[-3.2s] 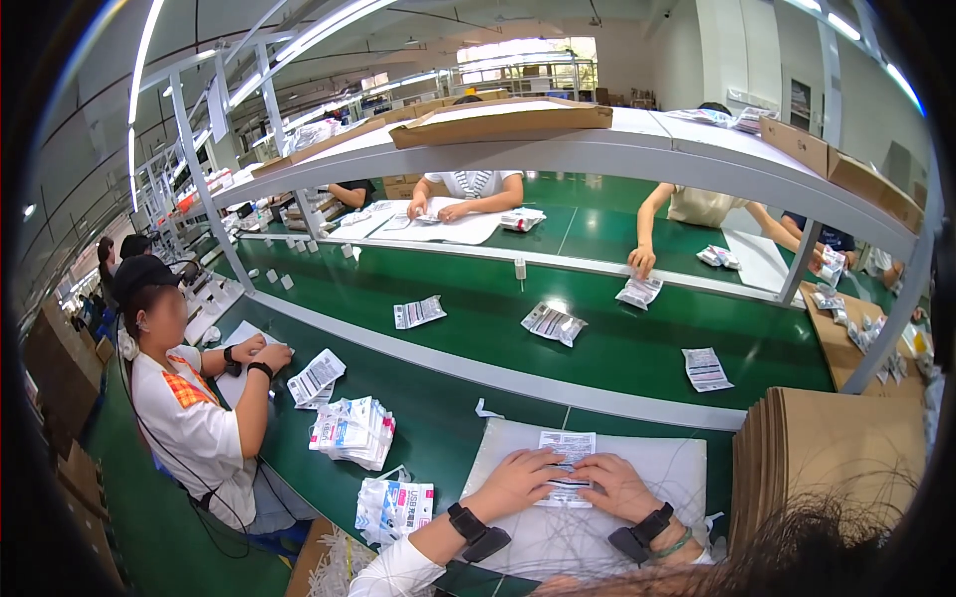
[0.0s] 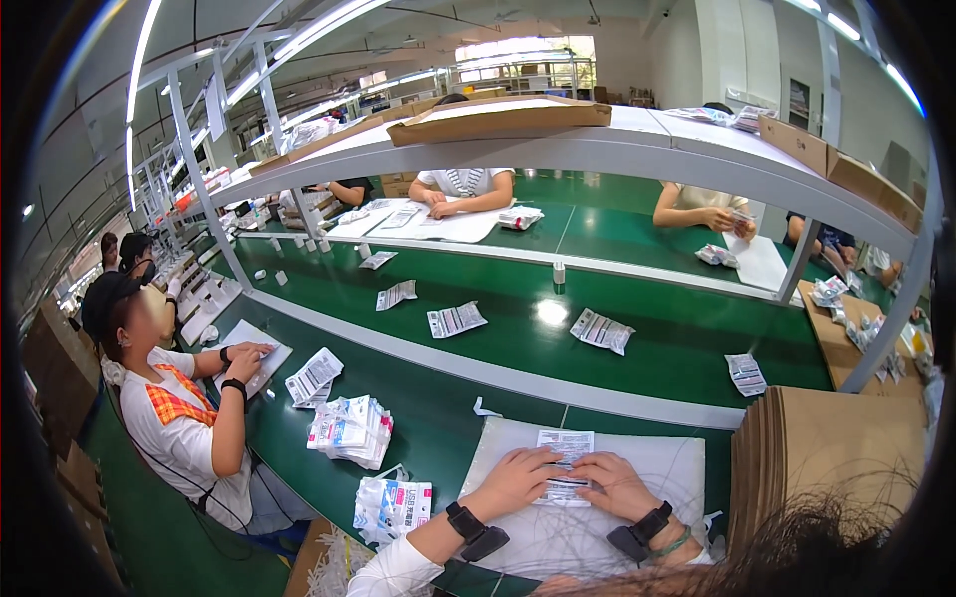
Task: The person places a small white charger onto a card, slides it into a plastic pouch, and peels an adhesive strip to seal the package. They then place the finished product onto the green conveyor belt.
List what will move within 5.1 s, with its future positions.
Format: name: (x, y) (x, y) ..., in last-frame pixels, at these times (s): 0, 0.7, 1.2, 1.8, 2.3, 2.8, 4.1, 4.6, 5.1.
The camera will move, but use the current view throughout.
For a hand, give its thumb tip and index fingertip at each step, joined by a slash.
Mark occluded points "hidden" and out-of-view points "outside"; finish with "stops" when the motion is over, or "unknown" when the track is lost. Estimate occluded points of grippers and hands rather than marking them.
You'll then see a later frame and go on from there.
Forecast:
small white charger: (559, 273) (559, 273) (559, 273) (559, 273) (559, 273) (559, 273) (587, 416) (596, 458) (581, 469)
right hand: (578, 493)/(572, 476) (578, 493)/(572, 475) (579, 493)/(573, 476) (578, 493)/(572, 477) (578, 493)/(573, 475) (590, 347)/(594, 325) (615, 432)/(620, 393) (588, 495)/(593, 464) (571, 509)/(578, 486)

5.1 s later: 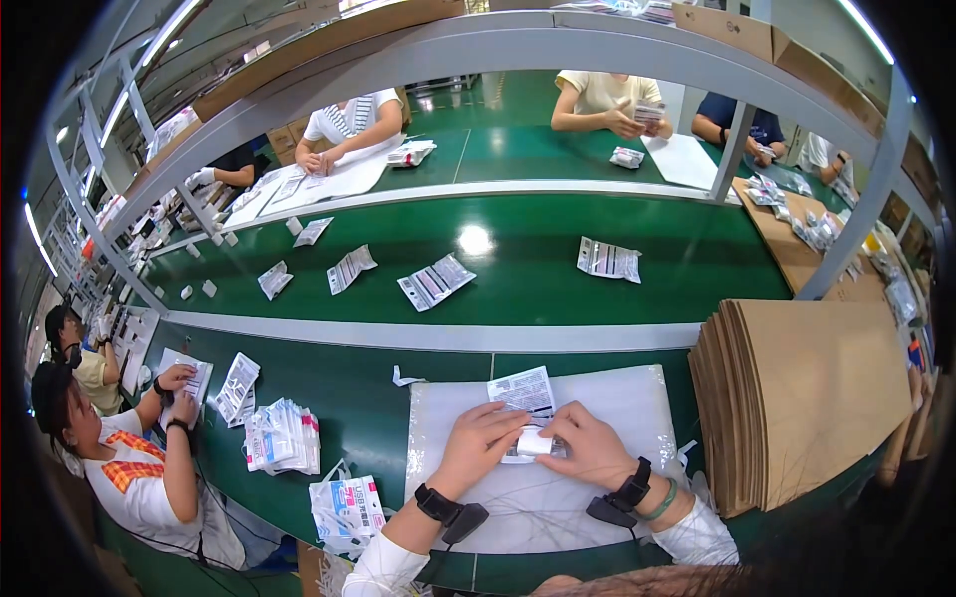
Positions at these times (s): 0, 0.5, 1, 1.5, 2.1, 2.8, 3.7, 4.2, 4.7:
printed plastic pouch: (524, 410) (521, 408) (522, 413) (516, 410) (533, 427) (548, 426) (554, 417) (557, 412) (546, 428)
adhesive backing strip: hidden hidden hidden hidden hidden (545, 451) (702, 411) hidden hidden
left hand: (519, 434)/(528, 417) (517, 433)/(530, 417) (514, 421)/(529, 405) (501, 412)/(515, 395) (505, 467)/(519, 438) (513, 486)/(529, 454) unknown
right hand: (541, 461)/(541, 435) (541, 430)/(554, 410) (540, 441)/(536, 423) (534, 438)/(527, 419) (567, 461)/(551, 434) (556, 456)/(550, 446) (692, 406)/(698, 406) (530, 471)/(501, 465) (595, 443)/(572, 424)

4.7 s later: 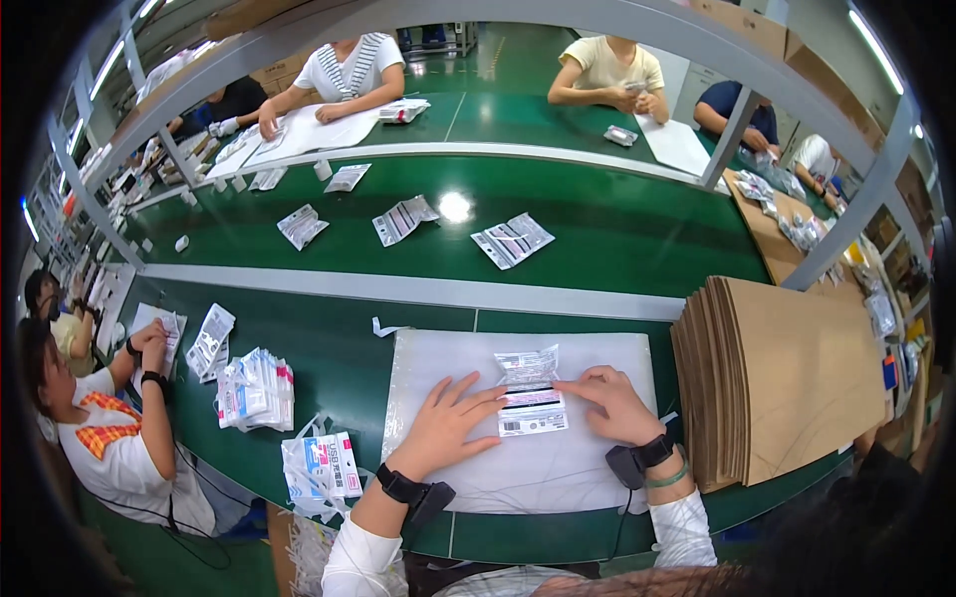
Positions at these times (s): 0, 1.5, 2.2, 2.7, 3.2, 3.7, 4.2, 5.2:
printed plastic pouch: (530, 391) (527, 385) (527, 303) (538, 248) stops
printed plastic pouch: hidden hidden (327, 463) (327, 463) (330, 463) (502, 386) (516, 401) (508, 396)
left hand: (499, 440)/(505, 402) (488, 410)/(501, 398) (481, 398)/(490, 389) (420, 446)/(419, 421) (329, 467)/(315, 449) (463, 412)/(457, 391) (501, 426)/(516, 404) (468, 467)/(495, 450)
right hand: (582, 407)/(561, 387) (574, 401)/(554, 393) (541, 316)/(540, 260) (522, 392)/(519, 343) (513, 391)/(513, 339) (517, 370)/(521, 314) (523, 372)/(516, 353) (518, 428)/(499, 372)

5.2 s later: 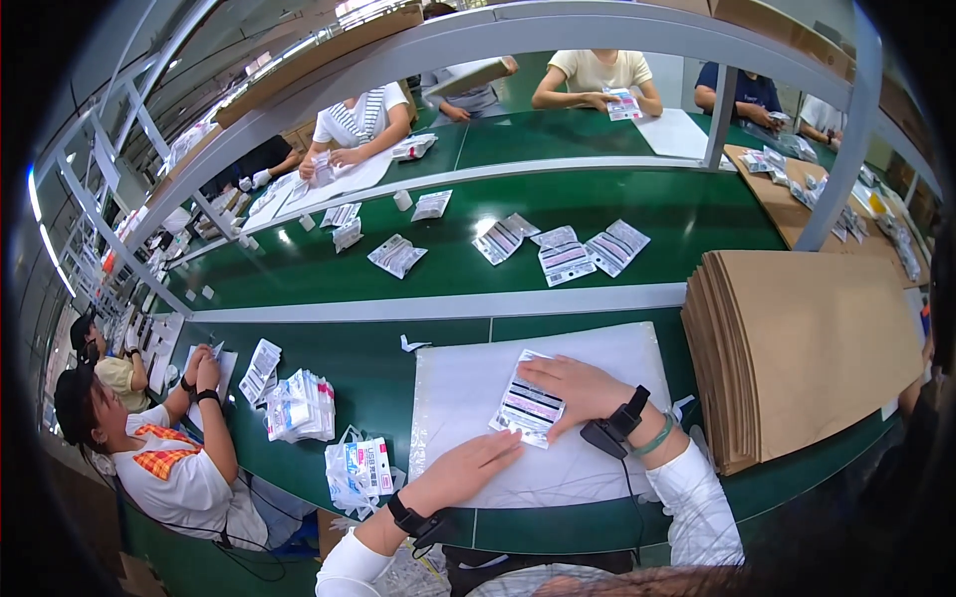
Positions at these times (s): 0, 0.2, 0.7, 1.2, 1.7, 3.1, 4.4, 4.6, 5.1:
printed plastic pouch: (532, 398) (531, 400) (531, 400) (532, 402) (534, 393) (531, 386) (523, 395) (519, 389) (509, 383)
small white charger: (402, 200) (402, 200) (402, 200) (402, 200) (402, 200) (451, 196) (419, 234) (443, 324) (509, 383)
left hand: (497, 468)/(521, 449) (493, 468)/(516, 446) (494, 460)/(518, 440) (503, 419)/(517, 404) (517, 403)/(529, 388) (522, 418)/(524, 377) (508, 419)/(524, 384) (500, 411)/(518, 386) (500, 405)/(512, 385)
right hand: (544, 428)/(521, 376) (547, 447)/(519, 377) (536, 444)/(517, 375) (542, 451)/(522, 371) (535, 403)/(531, 349) (462, 197)/(450, 186) (435, 235)/(430, 231) (472, 317)/(462, 312) (529, 392)/(525, 373)

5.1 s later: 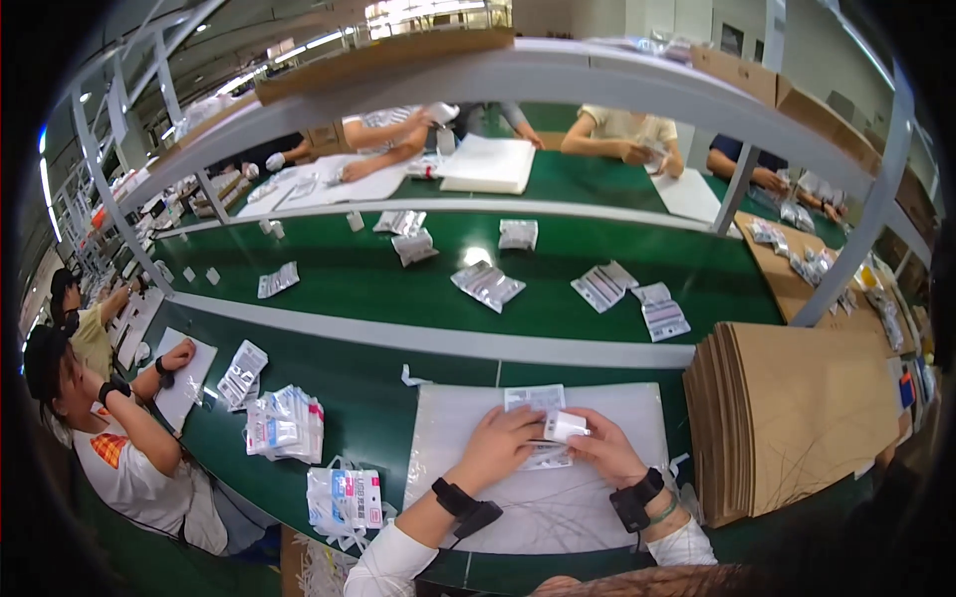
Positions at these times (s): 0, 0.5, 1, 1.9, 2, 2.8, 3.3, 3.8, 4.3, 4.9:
small white charger: (565, 427) (543, 451) (542, 438) hidden hidden hidden hidden hidden hidden hidden
left hand: (527, 448)/(543, 428) (525, 452)/(538, 441) (531, 447)/(542, 432) (525, 448)/(535, 430) (530, 447)/(540, 428) (528, 426)/(542, 411) (520, 413)/(526, 405) (524, 471)/(535, 441) (515, 485)/(530, 448) (513, 489)/(526, 451)
right hand: (570, 436)/(563, 416) (546, 482)/(541, 455) (538, 462)/(548, 434) (552, 443)/(544, 414) (555, 441)/(548, 413) (550, 452)/(549, 403) (547, 450)/(545, 400) (576, 466)/(566, 429) (582, 471)/(571, 449) (590, 451)/(580, 436)

